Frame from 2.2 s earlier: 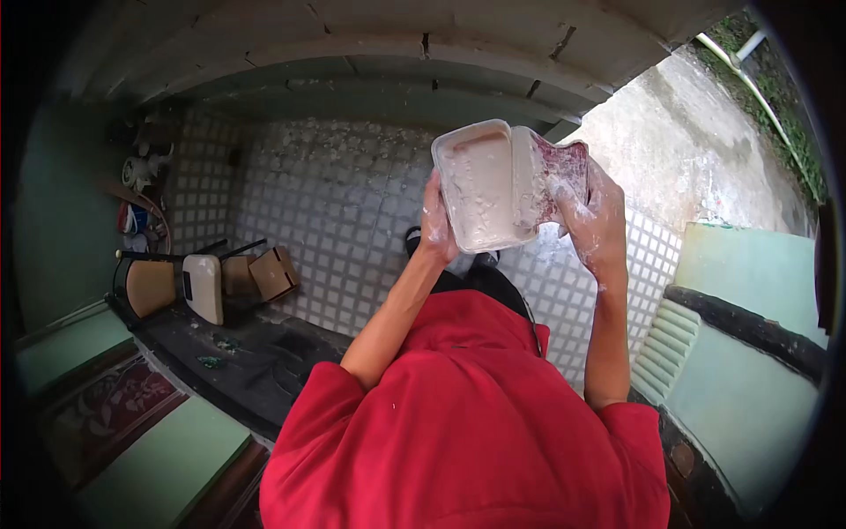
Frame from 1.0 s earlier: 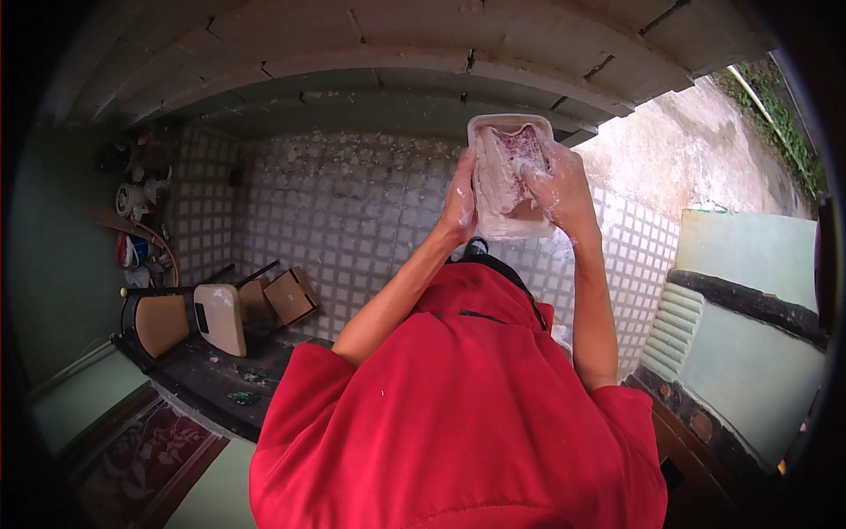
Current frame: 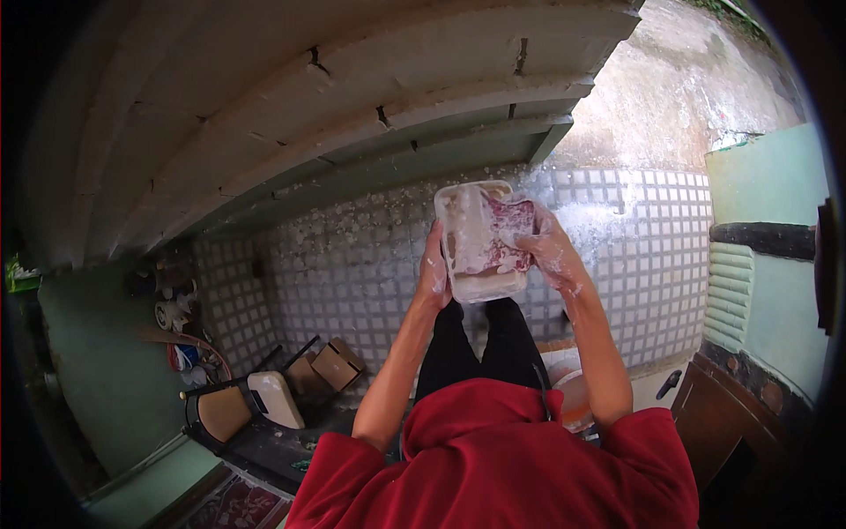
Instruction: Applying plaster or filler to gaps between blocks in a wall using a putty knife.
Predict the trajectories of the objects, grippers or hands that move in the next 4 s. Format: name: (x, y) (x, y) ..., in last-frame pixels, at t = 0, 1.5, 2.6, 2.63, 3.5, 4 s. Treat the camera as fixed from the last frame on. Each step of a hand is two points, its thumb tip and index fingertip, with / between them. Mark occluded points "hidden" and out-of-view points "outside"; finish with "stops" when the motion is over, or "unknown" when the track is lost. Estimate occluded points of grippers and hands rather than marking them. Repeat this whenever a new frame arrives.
white plastic tub of plaster: (480, 242) (416, 281) (407, 306) (408, 306) (391, 306) (389, 306)
plaster-covered putty knife: (494, 231) (490, 63) (503, 67) (501, 65) (487, 55) (490, 60)
left hand: (434, 221)/(460, 217) (379, 279)/(395, 267) (372, 305)/(387, 292) (372, 305)/(387, 291) (356, 306)/(371, 291) (355, 306)/(370, 290)
right hand: (512, 243)/(501, 204) (487, 61)/(488, 50) (512, 100)/(514, 77) (510, 95)/(510, 73) (480, 86)/(481, 66) (484, 89)/(481, 70)

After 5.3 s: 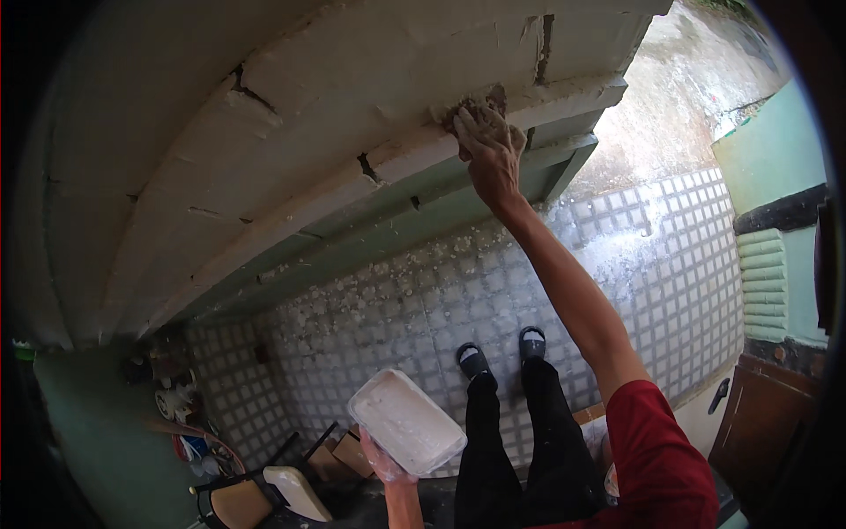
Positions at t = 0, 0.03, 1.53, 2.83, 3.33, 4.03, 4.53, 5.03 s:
white plastic tub of plaster: (406, 422) (404, 424) (404, 430) (407, 433) (404, 433) (402, 439) (396, 442) (394, 439)
plaster-covered putty knife: (473, 110) (469, 114) (460, 126) (471, 73) (488, 77) (440, 101) (526, 78) (464, 99)
left hand: (359, 432)/(376, 405) (358, 432)/(375, 406) (357, 440)/(374, 413) (360, 442)/(377, 415) (358, 441)/(374, 413) (356, 448)/(370, 421) (349, 452)/(363, 426) (346, 449)/(363, 422)
right hand: (462, 142)/(449, 117) (464, 151)/(452, 126) (458, 123)/(459, 110) (470, 118)/(465, 75) (486, 118)/(482, 73) (439, 138)/(424, 108) (520, 128)/(519, 79) (471, 142)/(464, 92)

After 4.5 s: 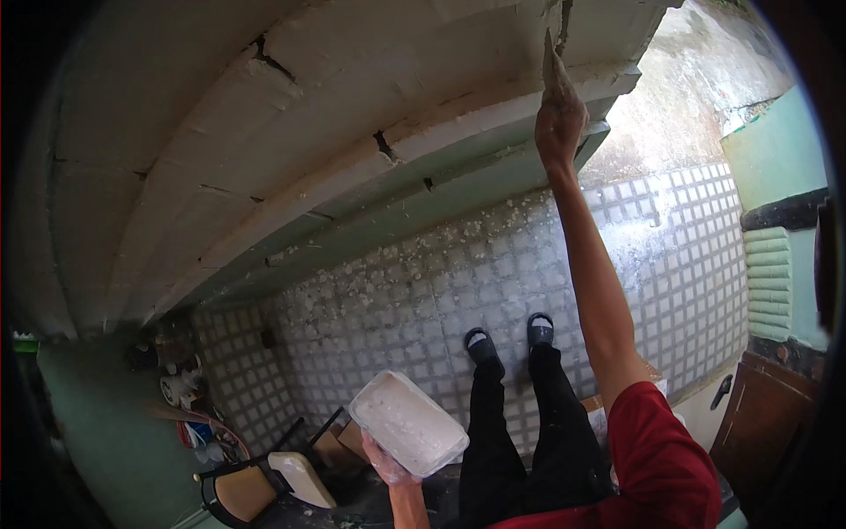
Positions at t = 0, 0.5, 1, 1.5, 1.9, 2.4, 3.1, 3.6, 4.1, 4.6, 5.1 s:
white plastic tub of plaster: (408, 423) (407, 421) (422, 418) (427, 419) (428, 423) (413, 432) (397, 430) (373, 421) stops
plaster-covered putty knife: (549, 60) (488, 77) (413, 83) (482, 46) (516, 38) (476, 54) (402, 71) (413, 59) (420, 72) (428, 96) (418, 119)
left hand: (361, 433)/(375, 407) (358, 431)/(376, 402) (376, 426)/(394, 397) (379, 425)/(398, 398) (380, 430)/(398, 403) (366, 440)/(384, 412) (352, 435)/(370, 409) (331, 426)/(349, 406) (326, 421)/(347, 396) stops
right hand: (542, 108)/(542, 60) (494, 120)/(488, 70) (442, 122)/(418, 83) (493, 98)/(474, 45) (511, 77)/(507, 42) (480, 114)/(459, 56) (414, 110)/(391, 78) (406, 100)/(388, 71) (420, 110)/(405, 79) (428, 120)/(411, 93) (428, 146)/(410, 116)

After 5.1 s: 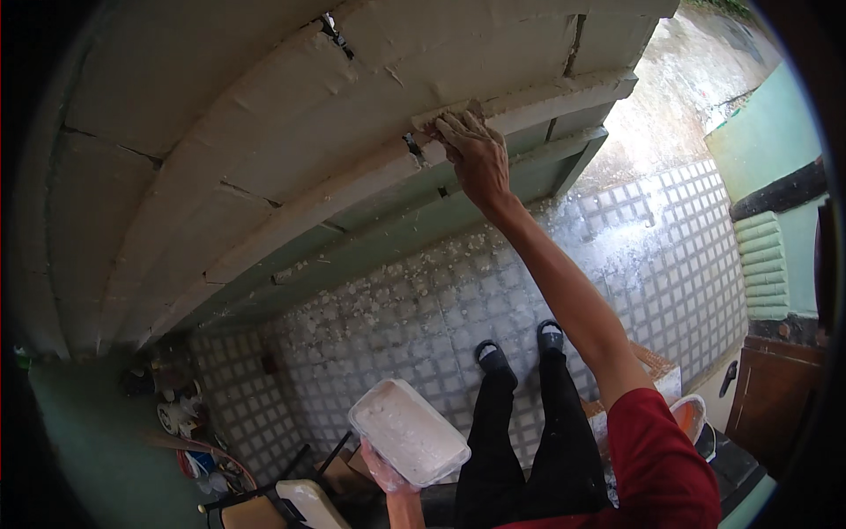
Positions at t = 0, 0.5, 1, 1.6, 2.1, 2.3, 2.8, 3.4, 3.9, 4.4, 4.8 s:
white plastic tub of plaster: (408, 432) (390, 444) (379, 451) (371, 448) (362, 444) (359, 447) (363, 446) (372, 445) (404, 463) stops
plaster-covered putty knife: (446, 122) (450, 127) (453, 132) (516, 91) (423, 119) (486, 93) (455, 104) (488, 77) (491, 64) (468, 72) (390, 115)
left hand: (361, 438)/(380, 410) (340, 456)/(356, 424) (324, 463)/(340, 425) (315, 455)/(335, 420) (304, 451)/(325, 415) (304, 453)/(325, 420) (309, 453)/(331, 421) (316, 452)/(338, 419) (348, 475)/(364, 438) (353, 474)/(369, 443) (355, 469)/(375, 440)
right hand: (456, 148)/(438, 119) (455, 119)/(453, 113) (445, 138)/(445, 128) (514, 118)/(516, 80) (435, 153)/(418, 108) (482, 138)/(474, 87) (464, 145)/(450, 89) (480, 120)/(479, 86) (484, 95)/(487, 50) (450, 118)/(447, 68) (404, 147)/(386, 112)

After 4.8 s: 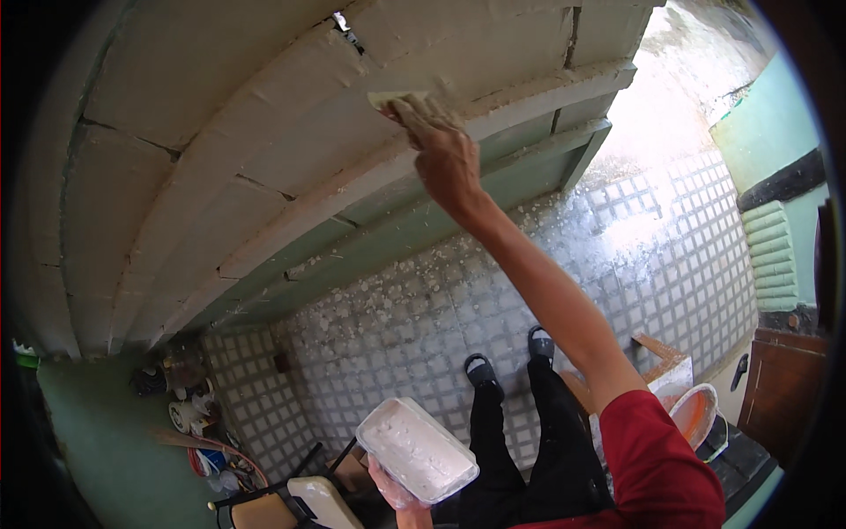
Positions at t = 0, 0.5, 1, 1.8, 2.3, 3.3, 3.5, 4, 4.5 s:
white plastic tub of plaster: (416, 450) (397, 447) (392, 445) (409, 451) (414, 451) (419, 451) (420, 449) (414, 451) (415, 455)
plaster-covered putty knife: (400, 106) (425, 69) (410, 66) (437, 115) (442, 116) (428, 106) (444, 116) (362, 105) (404, 115)
left hand: (368, 457)/(388, 428) (352, 453)/(370, 429) (346, 450)/(364, 427) (361, 455)/(381, 431) (367, 456)/(388, 431) (371, 456)/(391, 430) (372, 454)/(393, 428) (366, 456)/(386, 434) (369, 460)/(388, 436)
right hand: (415, 136)/(397, 103) (425, 101)/(413, 75) (406, 102)/(392, 77) (435, 144)/(425, 120) (441, 139)/(428, 118) (430, 110)/(428, 97) (447, 138)/(439, 104) (375, 146)/(354, 114) (413, 138)/(393, 107)

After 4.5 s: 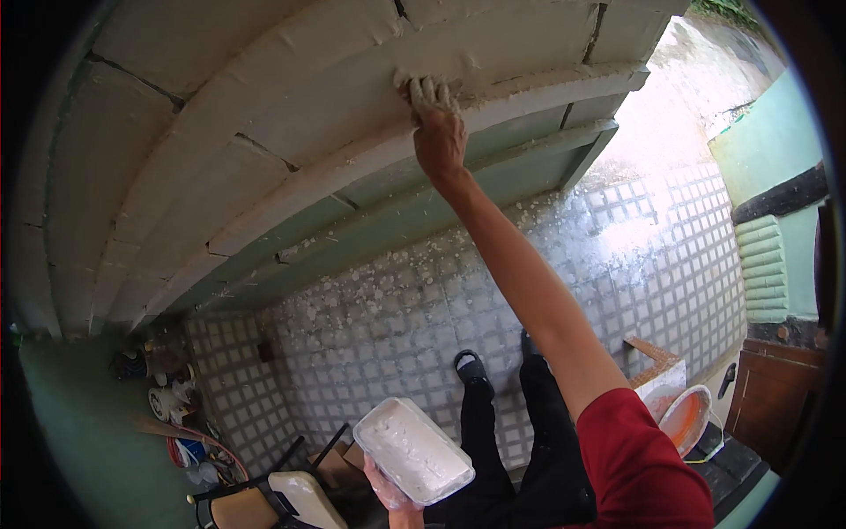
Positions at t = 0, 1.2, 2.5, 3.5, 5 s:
white plastic tub of plaster: (412, 451) (407, 452) (434, 440) (410, 456) (325, 458)
plaster-covered putty knife: (420, 90) (477, 75) (477, 62) (477, 77) (396, 108)
left hand: (363, 456)/(383, 430) (358, 459)/(377, 433) (384, 446)/(404, 421) (360, 464)/(379, 437) (273, 465)/(294, 431)
right hand: (428, 114)/(411, 81) (482, 109)/(472, 66) (477, 86)/(472, 76) (467, 110)/(459, 66) (396, 104)/(398, 100)

